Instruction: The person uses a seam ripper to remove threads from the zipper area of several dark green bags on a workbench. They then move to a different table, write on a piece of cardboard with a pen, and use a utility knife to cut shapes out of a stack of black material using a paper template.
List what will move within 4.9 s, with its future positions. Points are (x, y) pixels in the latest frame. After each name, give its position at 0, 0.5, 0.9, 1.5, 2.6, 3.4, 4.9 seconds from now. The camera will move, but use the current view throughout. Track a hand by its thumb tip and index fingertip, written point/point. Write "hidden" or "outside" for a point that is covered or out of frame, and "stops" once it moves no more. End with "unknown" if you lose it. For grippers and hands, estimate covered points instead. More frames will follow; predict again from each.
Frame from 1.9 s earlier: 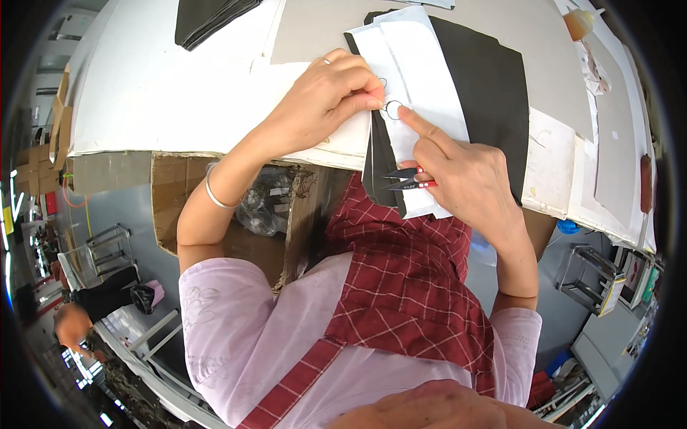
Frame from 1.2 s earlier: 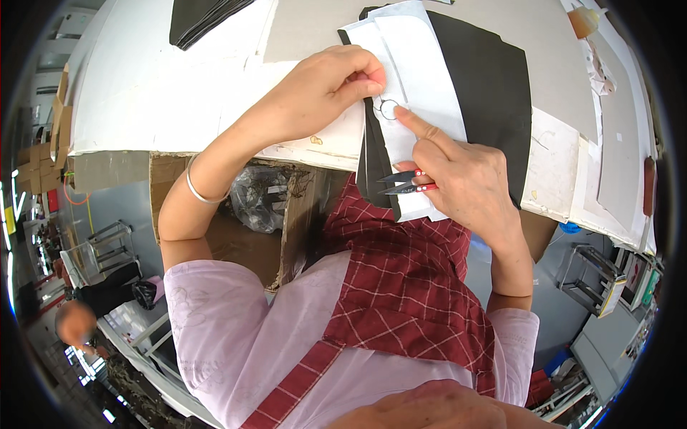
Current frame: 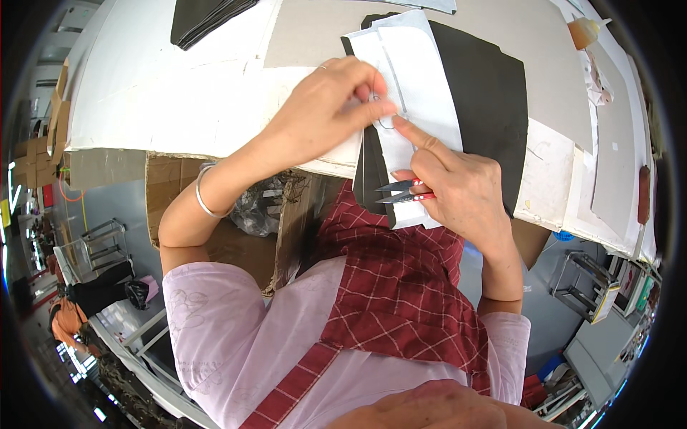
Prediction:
red and black thread snips: (408, 192) (409, 192) (413, 192) (474, 166) (426, 78) (536, 104) outside
dark bag panel with white lining: (410, 109) (409, 112) (411, 112) (420, 117) (430, 122) (426, 119) outside
left hand: (380, 99)/(374, 92) (339, 85)/(338, 72) (323, 101)/(320, 90) (366, 102)/(364, 91) (375, 96)/(368, 86) (296, 245)/(311, 226) outside/(336, 3)
right hand: (406, 175)/(429, 176) (408, 174)/(429, 176) (409, 173)/(433, 178) (447, 173)/(467, 159) (412, 102)/(437, 90) (505, 107)/(536, 111) outside

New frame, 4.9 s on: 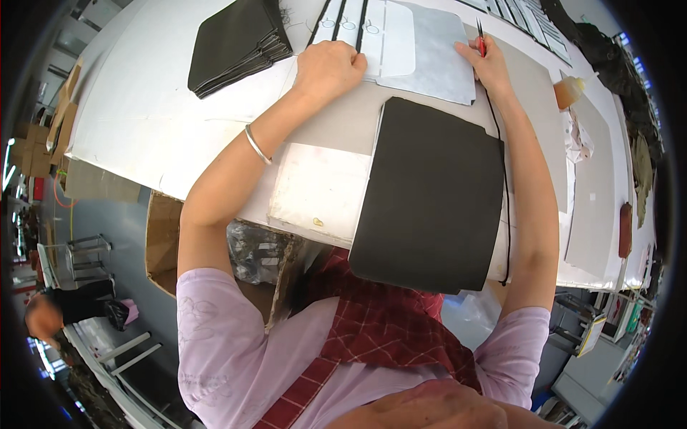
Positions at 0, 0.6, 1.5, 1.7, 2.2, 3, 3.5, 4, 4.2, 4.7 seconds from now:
red and black thread snips: (482, 43) (599, 201) (504, 219) (502, 218) (500, 214) (505, 212) (501, 211) (511, 230) (486, 291) (442, 281)
dark bag panel with white lining: (413, 48) (460, 108) stops
left hand: (362, 57)/(344, 72) (487, 198)/(492, 186) (490, 194)/(482, 186) (491, 194)/(483, 186) (493, 194)/(484, 187) (490, 203)/(484, 193) (494, 196)/(481, 193) (500, 187)/(487, 184) (499, 177)/(484, 175) (487, 227)/(454, 219)
right hand: (456, 45)/(470, 50) (592, 209)/(586, 203) (504, 225)/(509, 226) (501, 223)/(508, 225) (499, 221)/(507, 224) (505, 217)/(509, 222) (500, 216)/(505, 218) (504, 234)/(508, 232) (466, 284)/(490, 258) (436, 279)/(473, 249)

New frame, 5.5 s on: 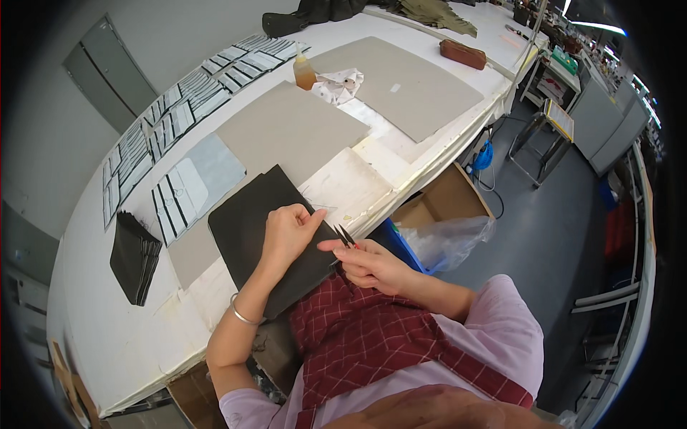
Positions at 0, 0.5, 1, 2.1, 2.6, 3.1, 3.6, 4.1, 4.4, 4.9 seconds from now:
red and black thread snips: (348, 240) (363, 253) (356, 233) hidden (282, 284) (281, 286) (326, 166) stops
dark bag panel with white lining: (252, 225) (252, 225) (258, 244) (257, 231) (263, 245) (268, 243) (274, 242) stops
left hand: (323, 211)/(305, 230) (315, 202)/(306, 227) (323, 207)/(305, 230) (191, 245)/(204, 251) (238, 263)/(232, 259) (195, 269)/(196, 262) (206, 271)/(207, 269) (201, 269)/(206, 275) (200, 279)/(203, 281) (202, 301)/(201, 308)
right hand: (340, 251)/(321, 245) (346, 262)/(339, 240) (341, 242)/(327, 227) (326, 190)/(336, 189) (288, 277)/(278, 268) (286, 280)/(283, 271) (333, 188)/(330, 160) (373, 277)/(383, 276) (374, 293)/(380, 291) (387, 278)/(395, 281)

